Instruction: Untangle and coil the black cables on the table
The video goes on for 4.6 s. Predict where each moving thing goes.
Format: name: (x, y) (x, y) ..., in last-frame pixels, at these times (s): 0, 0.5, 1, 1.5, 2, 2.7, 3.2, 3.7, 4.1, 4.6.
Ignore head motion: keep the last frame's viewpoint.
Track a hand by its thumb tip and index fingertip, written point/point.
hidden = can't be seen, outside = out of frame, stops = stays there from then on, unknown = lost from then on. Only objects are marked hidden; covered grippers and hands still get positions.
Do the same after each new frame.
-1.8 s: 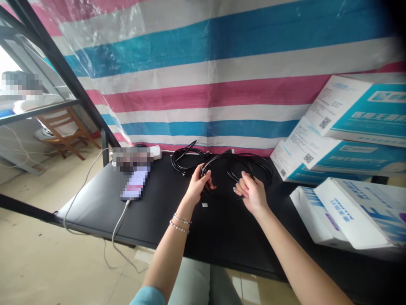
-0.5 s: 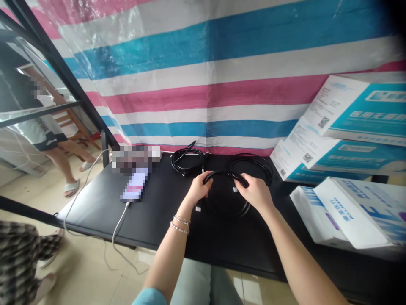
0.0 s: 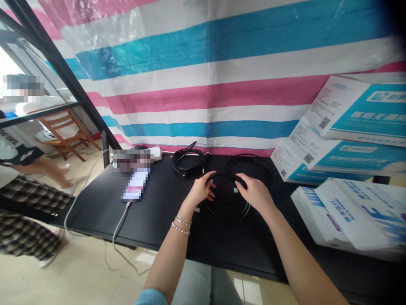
black HDMI cable coil: (227, 196) (228, 195) (228, 192) (228, 192) (230, 188) (228, 182) (227, 184) (227, 185) (228, 181) (225, 180)
left hand: (213, 181)/(215, 172) (215, 183)/(214, 173) (210, 181)/(212, 172) (212, 180)/(214, 174) (217, 181)/(217, 176) (217, 178)/(217, 172) (212, 176)/(211, 166) (212, 175)/(211, 169) (216, 178)/(215, 175) (214, 172)/(210, 173)
right hand: (238, 182)/(234, 176) (239, 178)/(235, 173) (239, 180)/(235, 171) (238, 180)/(233, 174) (240, 175)/(236, 172) (237, 174)/(244, 187) (234, 176)/(239, 187) (234, 177)/(245, 189) (239, 173)/(248, 186) (235, 177)/(244, 187)

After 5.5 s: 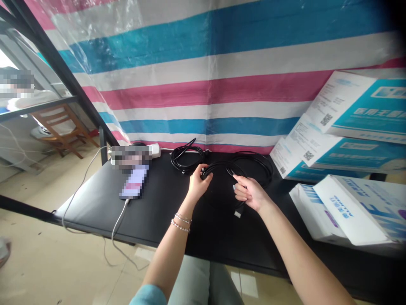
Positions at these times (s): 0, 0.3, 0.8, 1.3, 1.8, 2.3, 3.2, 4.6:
black HDMI cable coil: (224, 183) (225, 183) (224, 184) (230, 176) (225, 179) (229, 185) (225, 186) (226, 188)
left hand: (213, 174)/(210, 168) (212, 172)/(211, 164) (212, 172)/(210, 166) (216, 172)/(214, 172) (212, 166)/(203, 175) unknown
right hand: (233, 175)/(246, 186) (232, 177)/(237, 177) (236, 178)/(232, 173) (243, 177)/(244, 172) (237, 174)/(239, 173) (234, 177)/(237, 174) (235, 178)/(234, 174) (237, 174)/(236, 167)

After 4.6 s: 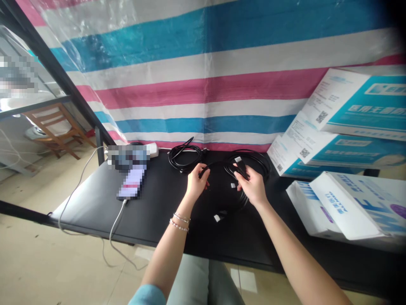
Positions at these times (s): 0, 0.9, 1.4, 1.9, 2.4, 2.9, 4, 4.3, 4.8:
black HDMI cable coil: (224, 186) (224, 189) (223, 189) (224, 193) (226, 191) (236, 171) (231, 175) stops
left hand: (210, 170)/(208, 169) (208, 171)/(210, 167) (208, 171)/(211, 168) (212, 173)/(214, 170) (210, 169)/(212, 168) (212, 175)/(214, 179) (215, 177)/(225, 176) (215, 178)/(225, 177) (220, 190)/(225, 179)
right hand: (235, 172)/(234, 165) (233, 175)/(236, 170) (233, 175)/(233, 165) (229, 176)/(229, 173) (231, 175)/(231, 175) (252, 167)/(252, 159) (240, 172)/(245, 168) (238, 174)/(244, 168) (237, 173)/(242, 168)

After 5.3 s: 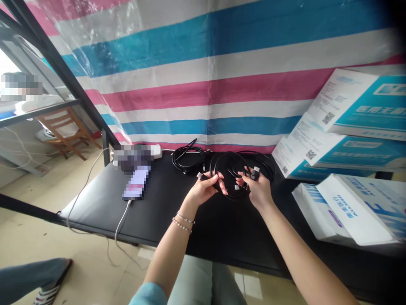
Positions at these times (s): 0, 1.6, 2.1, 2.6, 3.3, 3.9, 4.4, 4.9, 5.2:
black HDMI cable coil: (230, 175) (225, 182) (226, 193) (227, 199) (225, 200) stops
left hand: (218, 177)/(221, 178) (211, 172)/(199, 168) (215, 175)/(216, 179) (220, 182)/(217, 181) stops
right hand: (240, 174)/(245, 168) (234, 176)/(235, 173) (234, 179)/(233, 173) (230, 182)/(229, 179) stops

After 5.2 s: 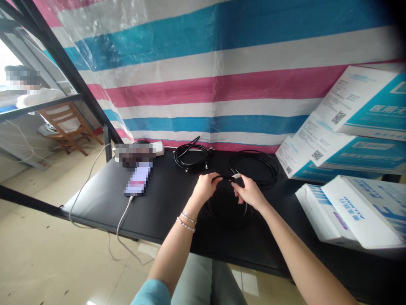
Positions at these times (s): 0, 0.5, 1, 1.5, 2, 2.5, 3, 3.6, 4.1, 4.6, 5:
black HDMI cable coil: (227, 201) (228, 198) (228, 198) (228, 198) (227, 198) (227, 198) (228, 197) (242, 184) (241, 179) (230, 195) (230, 197)
left hand: (222, 178)/(222, 178) (217, 170)/(216, 170) (199, 158)/(196, 149) (196, 162)/(200, 159) (199, 163)/(202, 164) (198, 164)/(199, 162) (197, 164)/(198, 161) (196, 158)/(194, 157) (212, 160)/(219, 170) (220, 167)/(219, 170) (221, 168)/(218, 171)
right hand: (231, 183)/(231, 180) (231, 180)/(234, 177) (234, 178)/(237, 175) (233, 178)/(236, 176) (233, 179)/(235, 176) (231, 179)/(235, 176) (233, 177)/(236, 175) (249, 169)/(248, 167) (253, 166)/(254, 165) (233, 177)/(237, 175) (232, 178)/(236, 177)

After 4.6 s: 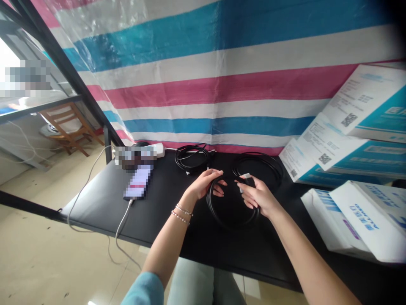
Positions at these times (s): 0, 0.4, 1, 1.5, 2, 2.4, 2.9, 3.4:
black HDMI cable coil: (233, 200) (233, 203) (232, 211) (233, 210) (231, 210) (231, 211) (231, 208) (230, 196)
left hand: (222, 171)/(222, 174) (223, 172)/(220, 175) (231, 187)/(229, 194) (231, 187)/(225, 192) (234, 190)/(229, 189) (232, 189)/(229, 192) (229, 184)/(226, 190) (219, 172)/(217, 181)
right hand: (236, 182)/(240, 179) (235, 183)/(239, 181) (232, 188)/(234, 184) (235, 187)/(236, 184) (232, 188)/(232, 185) (231, 190)/(230, 185) (234, 184)/(232, 178) (259, 167)/(243, 165)

